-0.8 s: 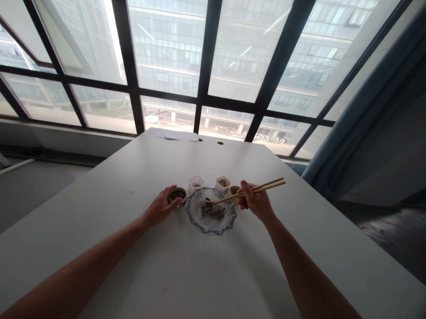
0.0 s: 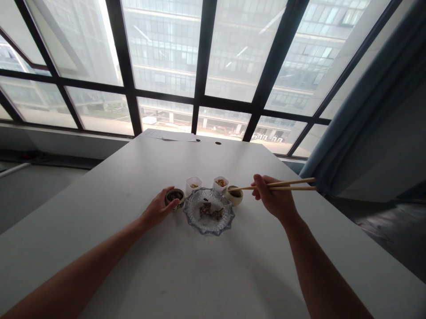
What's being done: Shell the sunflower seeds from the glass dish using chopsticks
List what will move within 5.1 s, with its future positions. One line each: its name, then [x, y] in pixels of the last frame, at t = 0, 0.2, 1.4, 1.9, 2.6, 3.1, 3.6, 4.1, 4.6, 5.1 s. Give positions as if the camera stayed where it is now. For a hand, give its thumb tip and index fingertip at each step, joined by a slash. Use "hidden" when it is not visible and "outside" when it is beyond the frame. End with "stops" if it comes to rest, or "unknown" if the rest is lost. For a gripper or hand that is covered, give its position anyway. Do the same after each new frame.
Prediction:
pair of wooden chopsticks: [270, 186] [252, 199] [245, 197] [242, 196] [254, 191] [216, 184] [235, 181] [233, 193] [243, 195] [236, 190]
right hand: [252, 176]/[251, 191] [236, 192]/[244, 207] [230, 190]/[235, 202] [228, 191]/[234, 203] [242, 178]/[237, 190] [209, 171]/[208, 184] [221, 170]/[217, 183] [220, 186]/[222, 197] [227, 182]/[222, 193] [222, 181]/[219, 193]

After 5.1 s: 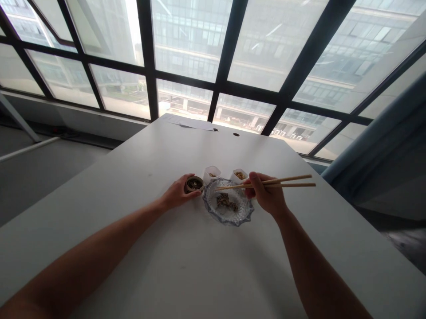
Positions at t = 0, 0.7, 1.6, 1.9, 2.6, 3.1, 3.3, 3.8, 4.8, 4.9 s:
pair of wooden chopsticks: [264, 184] [263, 187] [281, 181] [297, 177] [304, 173] [291, 174] [290, 175] [264, 185] [264, 188] [264, 189]
left hand: [200, 192]/[196, 176] [199, 192]/[194, 175] [206, 185]/[200, 167] [244, 195]/[243, 172] [254, 201]/[262, 177] [254, 198]/[259, 176] [253, 197]/[258, 178] [211, 171]/[211, 163] [195, 186]/[191, 176] [195, 187]/[192, 176]
right hand: [249, 173]/[242, 186] [248, 180]/[248, 193] [266, 170]/[265, 185] [282, 165]/[281, 181] [289, 163]/[288, 181] [277, 169]/[277, 183] [278, 167]/[277, 181] [252, 179]/[255, 191] [248, 183]/[256, 197] [248, 183]/[256, 197]

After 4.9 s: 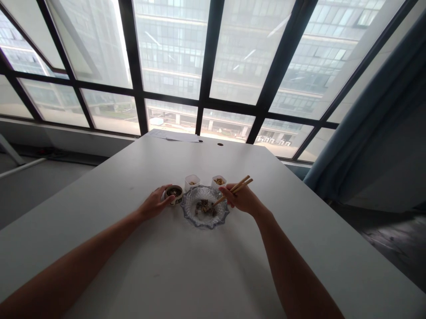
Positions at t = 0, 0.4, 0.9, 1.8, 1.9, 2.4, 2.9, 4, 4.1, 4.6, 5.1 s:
pair of wooden chopsticks: [234, 191] [239, 188] [236, 190] [259, 179] [249, 185] [240, 188] [245, 188] [230, 194] [228, 195] [237, 187] [199, 203]
right hand: [219, 187]/[228, 200] [225, 183]/[230, 195] [220, 185]/[226, 197] [243, 170]/[246, 185] [233, 176]/[237, 191] [227, 179]/[232, 192] [229, 180]/[232, 193] [216, 187]/[222, 201] [214, 189]/[221, 203] [231, 176]/[227, 190] [183, 201]/[188, 203]

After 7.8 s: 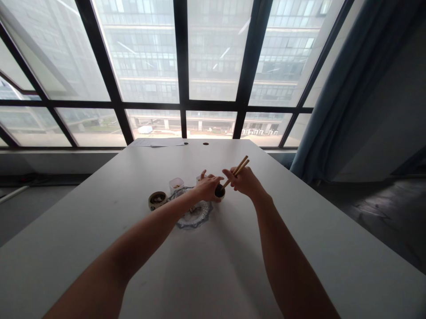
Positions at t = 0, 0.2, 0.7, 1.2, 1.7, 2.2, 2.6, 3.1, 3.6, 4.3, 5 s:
pair of wooden chopsticks: [236, 172] [238, 172] [240, 169] [210, 185] [210, 186] [208, 188] [205, 191] [198, 192] [208, 187] [202, 195] [190, 202]
left hand: [221, 201]/[225, 181] [220, 200]/[224, 180] [208, 191]/[211, 178] [161, 196]/[159, 187] [166, 206]/[160, 190] stops
right hand: [222, 170]/[230, 181] [223, 171]/[232, 183] [225, 162]/[228, 174] [199, 180]/[205, 193] [198, 181]/[204, 193] [196, 180]/[201, 192] [192, 186]/[200, 198] [188, 183]/[190, 193] [197, 177]/[200, 189] [188, 190]/[197, 202] [178, 193]/[180, 200]

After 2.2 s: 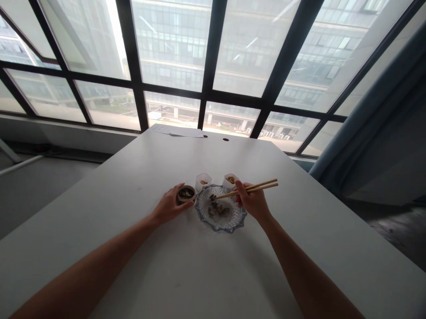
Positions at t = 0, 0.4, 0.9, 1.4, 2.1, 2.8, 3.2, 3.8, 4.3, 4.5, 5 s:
pair of wooden chopsticks: [246, 191] [243, 194] [240, 195] [248, 190] [241, 198] [234, 206] [257, 201] [254, 200] [253, 198] [256, 194] [243, 201]
right hand: [234, 180]/[235, 193] [231, 187]/[234, 200] [232, 184]/[226, 193] [238, 177]/[235, 191] [226, 190]/[231, 204] [222, 194]/[218, 201] [243, 188]/[239, 201] [240, 189]/[238, 202] [242, 186]/[239, 199] [247, 182]/[242, 195] [229, 192]/[225, 202]

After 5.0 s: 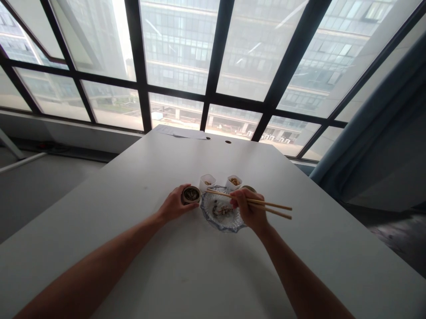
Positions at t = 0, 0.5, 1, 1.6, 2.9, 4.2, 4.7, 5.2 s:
pair of wooden chopsticks: [248, 201] [256, 207] [253, 207] [258, 198] [249, 210] [250, 204] stops
right hand: [234, 193]/[229, 202] [242, 198]/[244, 213] [239, 199]/[242, 213] [253, 185]/[246, 198] [233, 203]/[241, 219] [237, 196]/[239, 210] stops

